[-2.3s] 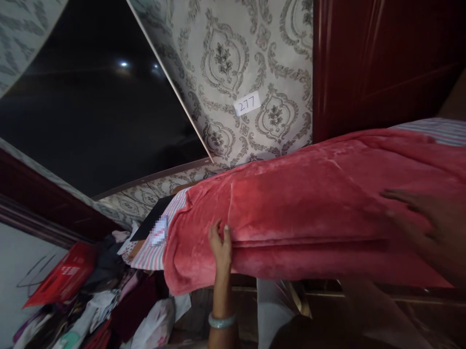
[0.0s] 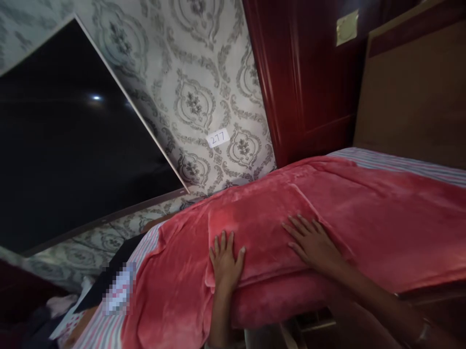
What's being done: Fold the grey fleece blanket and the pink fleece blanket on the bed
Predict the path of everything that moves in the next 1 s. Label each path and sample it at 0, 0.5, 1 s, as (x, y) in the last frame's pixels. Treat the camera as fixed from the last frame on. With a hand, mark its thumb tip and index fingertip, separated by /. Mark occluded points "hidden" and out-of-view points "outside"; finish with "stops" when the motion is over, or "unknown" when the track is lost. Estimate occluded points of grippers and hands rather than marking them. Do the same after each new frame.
left hand: (239, 249)/(231, 234) (249, 233)/(243, 219) (248, 235)/(242, 219)
right hand: (288, 240)/(280, 225) (306, 204)/(297, 202) (282, 182)/(288, 187)

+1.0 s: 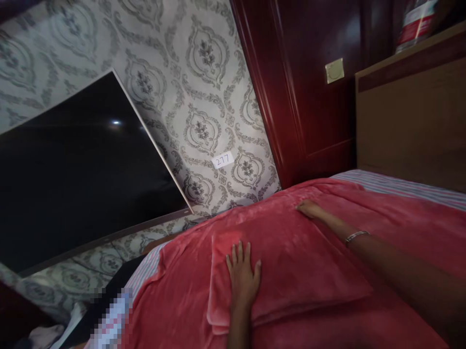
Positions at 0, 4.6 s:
pink fleece blanket: (280, 267) (280, 279)
left hand: (254, 262)/(248, 244) (237, 257)/(224, 238)

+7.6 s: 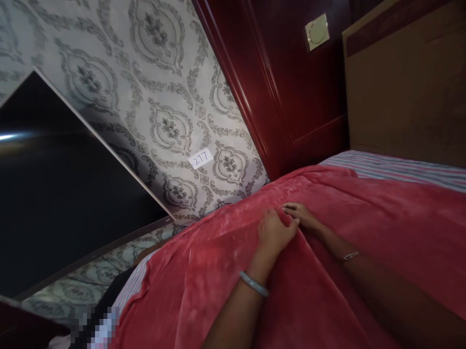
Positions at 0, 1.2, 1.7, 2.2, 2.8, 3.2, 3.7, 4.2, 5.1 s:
pink fleece blanket: (269, 296) (272, 283) (275, 290) (274, 290) (268, 293) (269, 291) (272, 290) (260, 298) (260, 298)
left hand: (293, 222)/(282, 218) (286, 221)/(288, 224) (287, 223)/(290, 224) (287, 226)/(292, 228) (216, 242)/(216, 246) (217, 242)/(216, 246) (216, 243)/(216, 245) (217, 272)/(211, 255) (224, 291)/(216, 267)

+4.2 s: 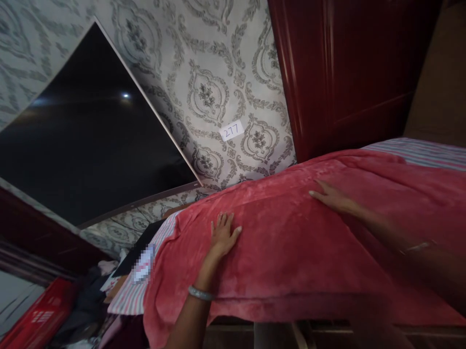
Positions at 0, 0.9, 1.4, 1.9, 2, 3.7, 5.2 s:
left hand: (240, 227)/(234, 214) (245, 241)/(238, 224) (271, 266)/(262, 237) (277, 275)/(266, 244) (272, 278)/(263, 248) (243, 229)/(236, 213) (224, 212)/(225, 213)
right hand: (302, 193)/(302, 180) (325, 243)/(316, 217) (298, 280)/(285, 245) (310, 291)/(296, 252) (327, 295)/(308, 255) unknown

